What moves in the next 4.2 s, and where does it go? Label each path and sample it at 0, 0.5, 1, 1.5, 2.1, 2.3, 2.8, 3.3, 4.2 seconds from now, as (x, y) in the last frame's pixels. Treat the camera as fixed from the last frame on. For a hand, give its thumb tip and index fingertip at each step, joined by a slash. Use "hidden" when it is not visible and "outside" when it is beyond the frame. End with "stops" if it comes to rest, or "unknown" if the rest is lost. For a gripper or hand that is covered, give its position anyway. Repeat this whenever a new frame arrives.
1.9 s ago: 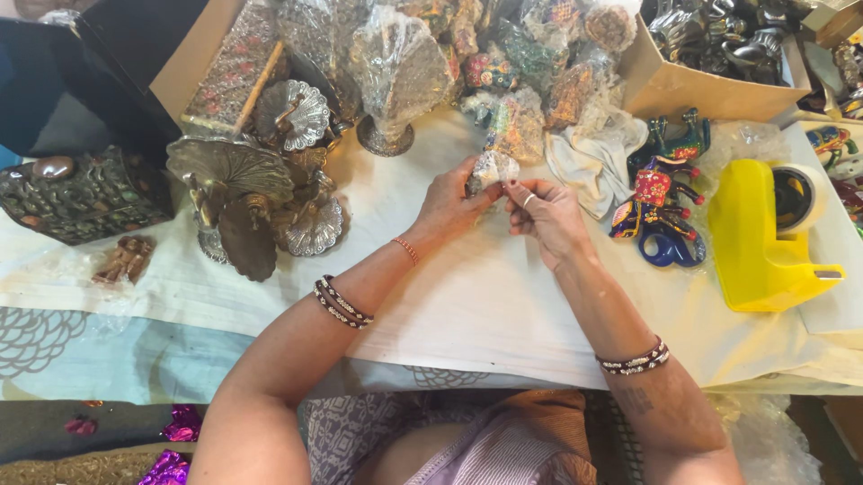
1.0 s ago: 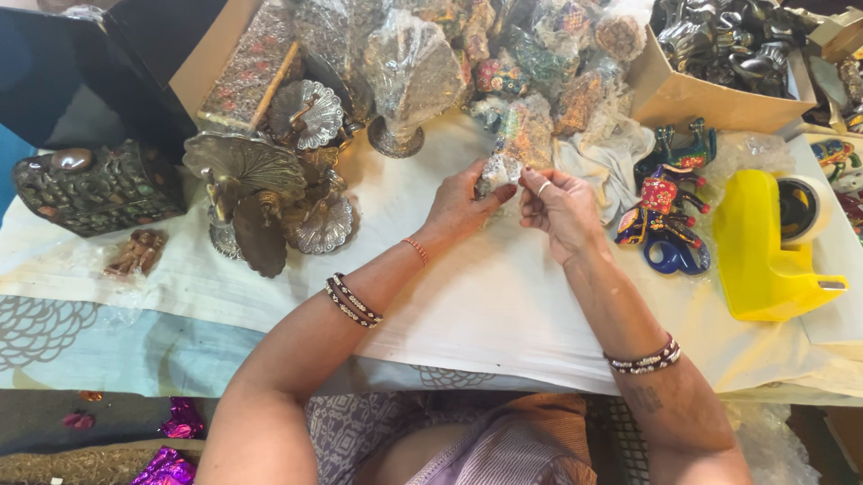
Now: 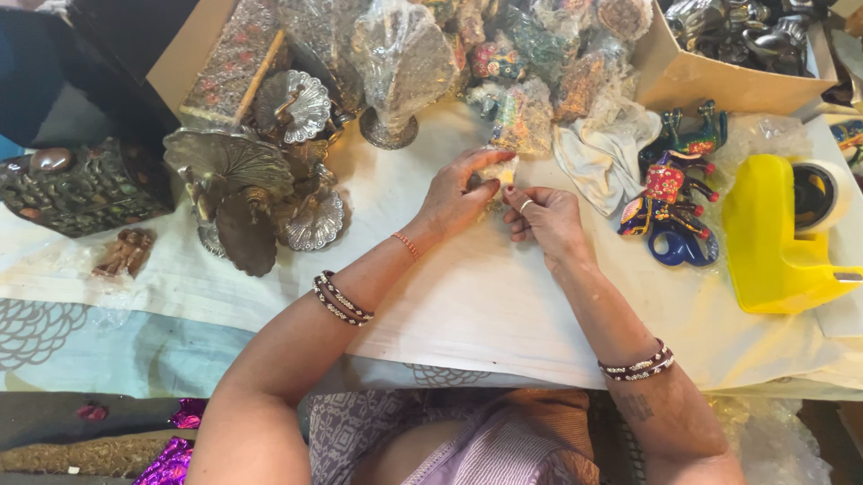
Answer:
small colorful figurine in bubble wrap: (498, 175) (490, 175) (494, 168) (515, 154) (486, 143) (498, 151) (493, 163) (484, 149) (515, 2)
left hand: (493, 186)/(508, 159) (487, 171)/(495, 144) (474, 147)/(486, 139) (500, 174)/(491, 145) (476, 149)/(476, 148) (491, 169)/(478, 143) (498, 175)/(495, 152) (488, 161)/(480, 134) (526, 7)/outside
right hand: (511, 190)/(506, 204) (500, 200)/(516, 222) (509, 195)/(515, 160) (546, 165)/(523, 174) (518, 178)/(525, 160) (512, 182)/(521, 156) (526, 170)/(530, 152) (513, 176)/(510, 179) (507, 175)/(501, 173)

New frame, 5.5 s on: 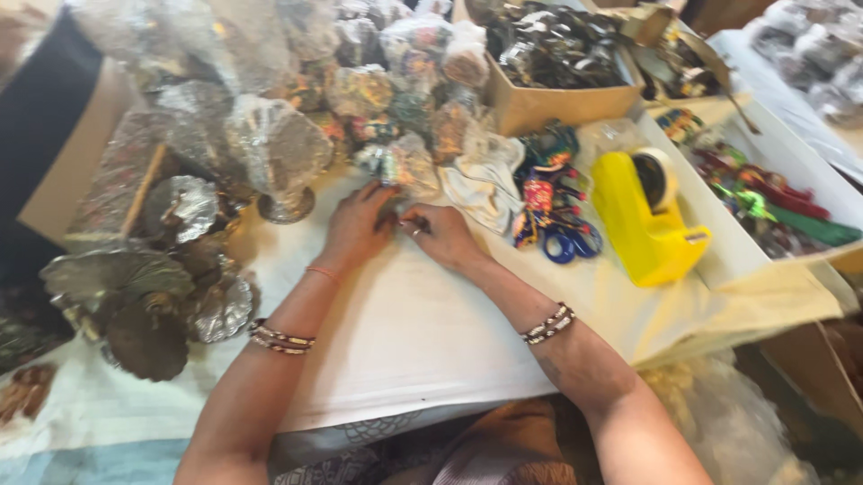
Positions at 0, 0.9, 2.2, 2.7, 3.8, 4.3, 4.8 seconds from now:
clear bubble wrap sheet: hidden hidden (403, 194) (404, 195) (415, 196) (374, 193) (413, 192)
left hand: (390, 221)/(397, 191) (393, 217)/(398, 191) (389, 198)/(395, 187) (387, 201)/(398, 185) (392, 193)/(394, 193) (389, 189)/(381, 190) (356, 178)/(371, 175)
right hand: (406, 227)/(405, 222) (722, 281)/(706, 277) (435, 187)/(435, 175) (429, 200)/(432, 195) (450, 197)/(455, 176) (408, 219)/(422, 202) (467, 174)/(465, 178)

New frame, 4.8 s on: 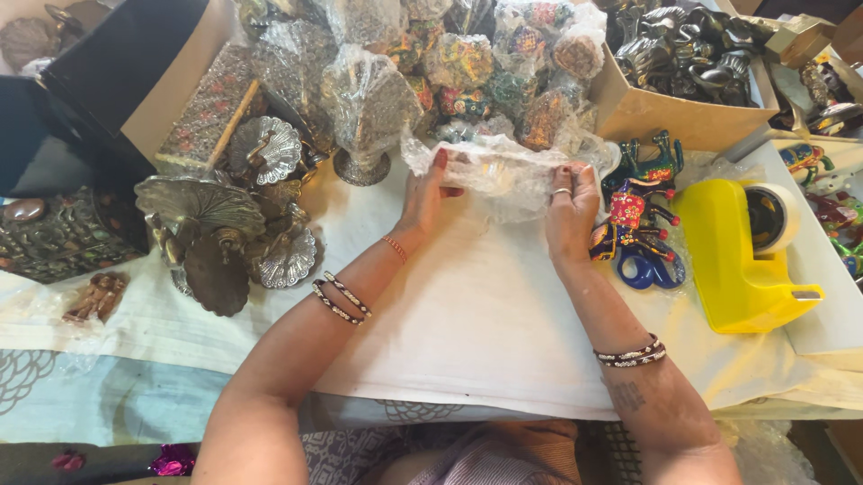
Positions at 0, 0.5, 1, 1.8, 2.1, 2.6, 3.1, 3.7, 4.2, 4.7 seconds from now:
clear bubble wrap sheet: (496, 175) (520, 179) (516, 187) (495, 203) (496, 204) (498, 200) (501, 203) (483, 202) (490, 197) (502, 182)
left hand: (440, 149)/(453, 149) (466, 188)/(463, 142) (470, 183)/(464, 134) (487, 194)/(484, 176) (488, 201)/(476, 196) (482, 189)/(475, 176) (481, 182)/(480, 173) (483, 186)/(473, 186) (473, 161)/(462, 184) (513, 232)/(507, 212)
right hand: (560, 167)/(557, 171) (587, 159)/(582, 165) (553, 167)/(551, 172) (509, 195)/(522, 165) (524, 192)/(517, 180) (522, 178)/(527, 178) (536, 174)/(545, 151) (497, 209)/(495, 202) (515, 189)/(535, 158) (536, 172)/(537, 179)

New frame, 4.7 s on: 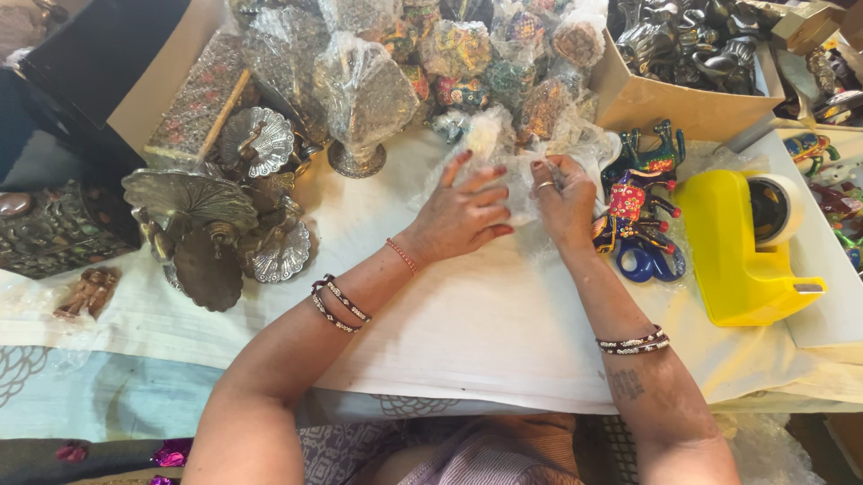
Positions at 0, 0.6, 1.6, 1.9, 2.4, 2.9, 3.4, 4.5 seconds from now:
clear bubble wrap sheet: (499, 175) (528, 177) (494, 188) (492, 186) (496, 192) (494, 190) (496, 166) (494, 200)
left hand: (511, 228)/(504, 207) (497, 204)/(489, 198) (479, 168)/(460, 181) (493, 182)/(475, 174) (488, 196)/(488, 194) (486, 189)/(475, 170) (506, 197)/(487, 191) (488, 181)/(482, 174)
right hand: (534, 165)/(535, 172) (568, 156)/(596, 134) (512, 184)/(517, 172) (499, 195)/(510, 173) (517, 182)/(521, 169) (515, 186)/(517, 169) (537, 166)/(546, 165) (505, 184)/(512, 176)

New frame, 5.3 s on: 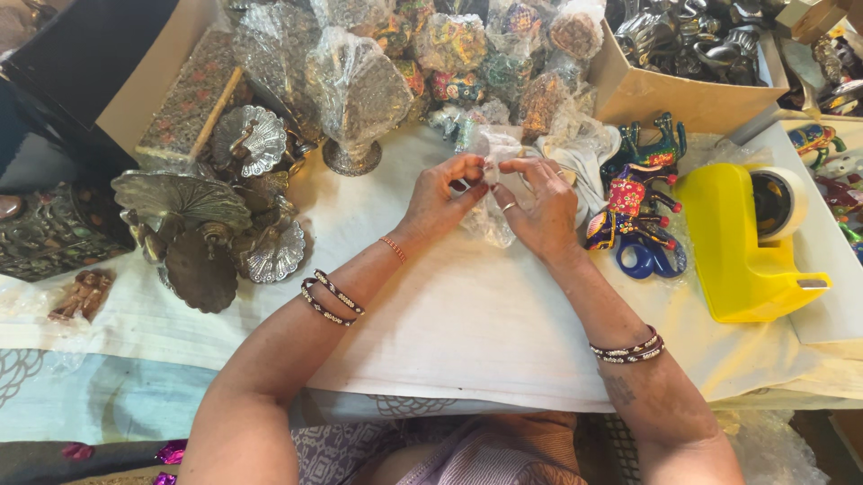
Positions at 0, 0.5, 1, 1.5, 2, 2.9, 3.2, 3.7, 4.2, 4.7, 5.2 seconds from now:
clear bubble wrap sheet: (492, 186) (493, 190) (494, 189) (495, 189) (503, 189) (473, 159) (449, 156) (455, 137) (481, 190) (514, 181) (502, 162)
crumpled clear plastic wrap piece: hidden hidden hidden hidden hidden hidden hidden (560, 141) (582, 139) stops
left hand: (488, 187)/(487, 162) (489, 190)/(489, 155) (489, 188)/(481, 163) (499, 196)/(487, 193) (495, 194)/(492, 190) (457, 150)/(457, 155) (422, 142)/(425, 144) (414, 135)/(420, 129) (454, 174)/(468, 174) (476, 176)/(477, 167) (443, 149)/(451, 128)
right hand: (500, 189)/(507, 168) (497, 190)/(498, 177) (512, 180)/(512, 174) (511, 180)/(510, 171) (518, 177)/(520, 174) (478, 203)/(496, 182) (486, 226)/(480, 212) (578, 158)/(584, 142) (498, 193)/(515, 156) (578, 150)/(576, 143) (557, 154)/(564, 146)

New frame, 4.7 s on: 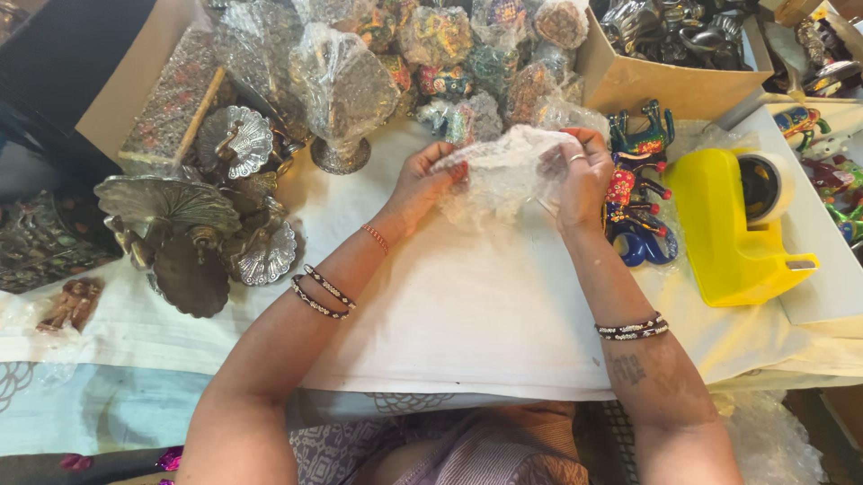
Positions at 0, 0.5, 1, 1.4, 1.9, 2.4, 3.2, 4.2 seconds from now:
clear bubble wrap sheet: (504, 172) (492, 154) (539, 177) (496, 191) (477, 233) (465, 192) (473, 194) (475, 186)
left hand: (467, 169)/(468, 160) (433, 143)/(439, 121) (488, 263)/(491, 252) (494, 266)/(491, 256) (462, 156)/(453, 153) (450, 154)/(441, 153) (474, 208)/(480, 186) (479, 217)/(485, 183)
right hand: (568, 140)/(565, 133) (547, 144)/(553, 135) (595, 165)/(594, 134) (513, 179)/(508, 176) (494, 187)/(502, 183) (480, 196)/(482, 190) (486, 214)/(488, 193) (680, 264)/(695, 246)

